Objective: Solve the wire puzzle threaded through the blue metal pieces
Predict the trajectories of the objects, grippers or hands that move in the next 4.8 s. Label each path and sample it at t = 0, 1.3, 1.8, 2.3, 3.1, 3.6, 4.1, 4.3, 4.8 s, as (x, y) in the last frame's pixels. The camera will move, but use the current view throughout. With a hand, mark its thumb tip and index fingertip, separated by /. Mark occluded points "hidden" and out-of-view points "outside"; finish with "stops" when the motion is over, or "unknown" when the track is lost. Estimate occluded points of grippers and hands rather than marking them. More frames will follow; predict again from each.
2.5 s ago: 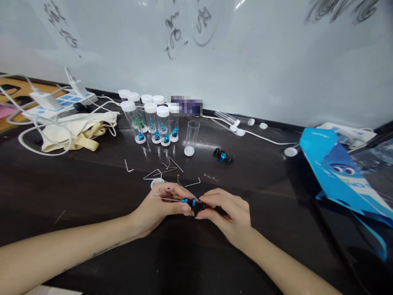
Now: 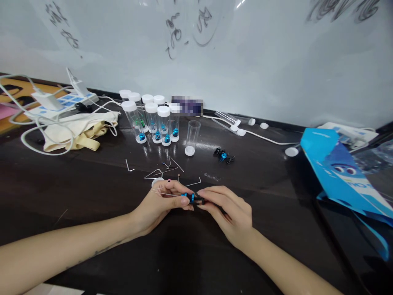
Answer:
left hand: (191, 201)/(192, 196) (194, 210)/(193, 199) (194, 208)/(193, 197) (194, 206)/(191, 197) (196, 211)/(192, 201) (192, 203)/(187, 195) (193, 203)/(189, 196) stops
right hand: (204, 203)/(198, 197) (202, 204)/(204, 204) (201, 201)/(201, 202) (198, 203)/(201, 201) (200, 198)/(204, 218) (197, 207)/(197, 197) (196, 206)/(197, 202) (196, 206)/(197, 203) (195, 207)/(198, 206)

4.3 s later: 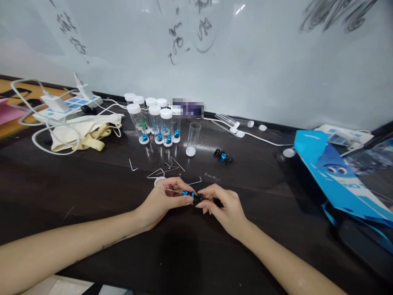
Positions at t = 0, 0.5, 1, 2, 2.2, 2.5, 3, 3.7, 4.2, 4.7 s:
right hand: (197, 202)/(199, 200) (196, 204)/(199, 203) (196, 202)/(200, 206) (196, 202)/(200, 205) (196, 202)/(200, 205) (195, 206)/(199, 202) (195, 205)/(199, 204) (198, 202)/(201, 207) (196, 206)/(198, 196) (196, 205)/(200, 202)

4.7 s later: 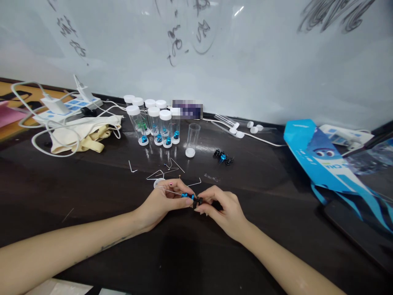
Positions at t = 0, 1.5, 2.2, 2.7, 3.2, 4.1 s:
right hand: (195, 207)/(199, 204) (197, 204)/(200, 207) (213, 200)/(198, 196) stops

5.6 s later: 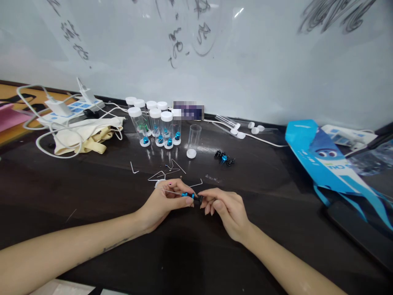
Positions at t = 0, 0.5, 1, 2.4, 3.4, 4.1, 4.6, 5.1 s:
blue and black metal puzzle with wire: (192, 197) (192, 197) (193, 197) (189, 196) (197, 195) (192, 195) (194, 212) (196, 212)
left hand: (195, 201)/(191, 195) (195, 201)/(191, 195) (194, 201)/(191, 194) (194, 200)/(190, 193) (198, 207)/(198, 190) (195, 203)/(194, 193) (194, 221)/(195, 208) (195, 219)/(196, 208)
right hand: (215, 202)/(199, 196) (215, 202)/(199, 195) (216, 202)/(200, 195) (219, 184)/(203, 187) (201, 207)/(205, 200) (198, 202)/(201, 204) (206, 188)/(198, 201) (203, 187)/(197, 202)

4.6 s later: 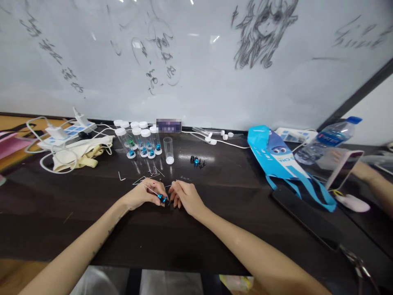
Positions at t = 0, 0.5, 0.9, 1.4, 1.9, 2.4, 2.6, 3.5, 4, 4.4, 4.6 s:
blue and black metal puzzle with wire: (163, 199) (165, 199) (167, 203) (176, 193) (171, 186) (170, 185) (169, 184) stops
left hand: (162, 205)/(165, 197) (163, 204)/(166, 197) (168, 207)/(168, 199) (177, 197)/(176, 192) (173, 188)/(171, 184) (170, 187)/(170, 183) (169, 187)/(169, 183) stops
right hand: (172, 182)/(170, 194) (171, 181)/(169, 194) (174, 177)/(171, 191) (182, 165)/(176, 180) (177, 172)/(172, 183) (175, 175)/(170, 183) (174, 177)/(171, 181) (180, 175)/(174, 180) stops

